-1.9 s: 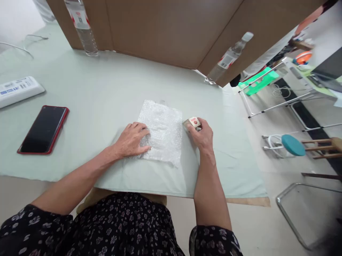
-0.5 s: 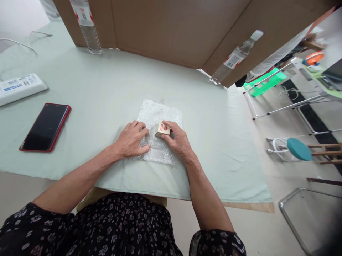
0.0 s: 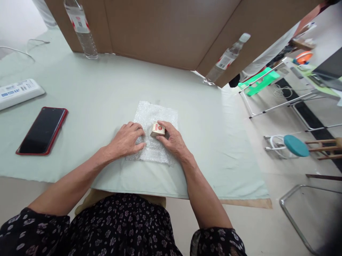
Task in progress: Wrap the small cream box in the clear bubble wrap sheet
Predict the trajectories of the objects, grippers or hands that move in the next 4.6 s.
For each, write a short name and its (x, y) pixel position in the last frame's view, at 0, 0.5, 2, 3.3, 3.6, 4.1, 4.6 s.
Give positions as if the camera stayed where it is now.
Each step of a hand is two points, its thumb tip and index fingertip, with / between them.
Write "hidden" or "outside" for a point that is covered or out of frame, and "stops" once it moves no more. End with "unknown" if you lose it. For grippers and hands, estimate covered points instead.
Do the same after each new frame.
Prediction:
small cream box: (158, 130) (158, 130) (157, 130) (157, 129) (157, 129) (156, 136) (154, 137)
clear bubble wrap sheet: (154, 132) (154, 132) (154, 132) (157, 122) (158, 122) (158, 128) (158, 125)
left hand: (143, 143)/(143, 137) (152, 137)/(158, 122) (150, 134)/(155, 125) (149, 132)/(149, 123) (155, 132)/(153, 123) (152, 132)/(150, 133) (153, 132)/(151, 132)
right hand: (158, 136)/(156, 122) (165, 133)/(164, 127) (154, 151)/(151, 155) (164, 125)/(164, 127) (163, 125)/(163, 128) (162, 131)/(165, 134) (156, 136)/(154, 135)

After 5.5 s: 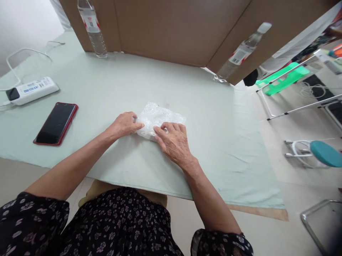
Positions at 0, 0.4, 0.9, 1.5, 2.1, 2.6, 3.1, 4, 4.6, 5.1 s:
clear bubble wrap sheet: (160, 122) (162, 120) (168, 122) (168, 126) (168, 127) (168, 128) (165, 123) (163, 125) stops
left hand: (143, 126)/(138, 122) (148, 127)/(142, 126) (152, 132)/(160, 131) (155, 134)/(161, 134) (156, 134)/(159, 133) (157, 134)/(160, 133) (156, 134)/(159, 136) (157, 135)/(162, 127) (157, 135)/(163, 130) (158, 135)/(162, 130)
right hand: (157, 135)/(155, 130) (156, 135)/(154, 131) (158, 136)/(160, 133) (176, 138)/(179, 129) (174, 134)/(184, 125) (172, 134)/(179, 122) (161, 132)/(165, 120) (169, 133)/(171, 115) (170, 131)/(162, 122) (167, 131)/(163, 128)

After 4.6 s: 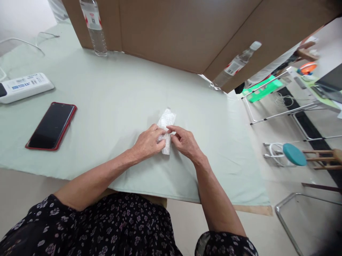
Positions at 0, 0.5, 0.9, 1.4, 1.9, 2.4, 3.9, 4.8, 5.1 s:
left hand: (161, 140)/(166, 135) (162, 140)/(165, 135) (162, 140)/(165, 135) (162, 140)/(167, 136) (162, 140)/(166, 135) (162, 140)/(166, 135) (162, 140)/(166, 137) (162, 140)/(164, 125) (162, 140)/(164, 128)
right hand: (174, 136)/(165, 127) (172, 136)/(167, 133) (170, 134)/(171, 128) (171, 132)/(166, 131) (173, 130)/(172, 127) (171, 128)/(171, 124) (168, 128)/(168, 125) (166, 123)/(168, 125) (174, 118)/(173, 122)

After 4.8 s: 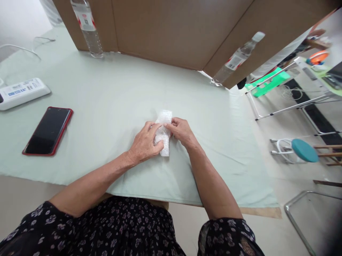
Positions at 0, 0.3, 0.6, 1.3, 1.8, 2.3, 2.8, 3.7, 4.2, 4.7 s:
clear bubble wrap sheet: (163, 133) (165, 135) (164, 133) (166, 132) (164, 134) (165, 134) (165, 143) stops
left hand: (160, 141)/(162, 126) (160, 142)/(162, 128) (160, 141)/(160, 128) (160, 143)/(171, 136) (162, 142)/(165, 137) (161, 142)/(167, 136) (161, 140)/(161, 134) (160, 142)/(164, 135) (164, 146)/(164, 142) (165, 146)/(164, 143)
right hand: (164, 124)/(166, 126) (171, 118)/(171, 122) (173, 121)/(171, 119) (176, 118)/(171, 121) (170, 122)/(168, 121) (163, 120)/(165, 122) (167, 142)/(162, 141) (161, 150)/(162, 132) (165, 142)/(164, 140) (167, 139)/(164, 137)

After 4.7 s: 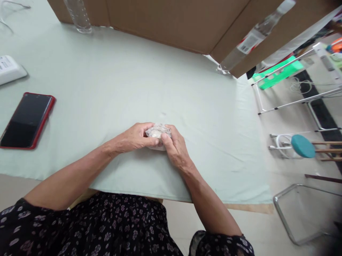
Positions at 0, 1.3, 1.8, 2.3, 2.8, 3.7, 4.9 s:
small cream box: (157, 139) (156, 140) (156, 146) (156, 142) (152, 140) (150, 140) (150, 136)
clear bubble wrap sheet: (158, 137) (157, 136) (157, 145) (157, 140) (154, 137) (150, 138) (151, 135)
left hand: (160, 141)/(159, 138) (160, 143)/(162, 133) (158, 152)/(165, 140) (158, 145)/(160, 137) (155, 143)/(153, 137) (155, 138)/(153, 137) (150, 131)/(152, 129)
right hand: (162, 134)/(159, 131) (165, 136)/(159, 131) (165, 136)/(156, 137) (164, 131)/(162, 133) (151, 132)/(154, 125) (155, 128)/(154, 128) (153, 140)/(150, 134)

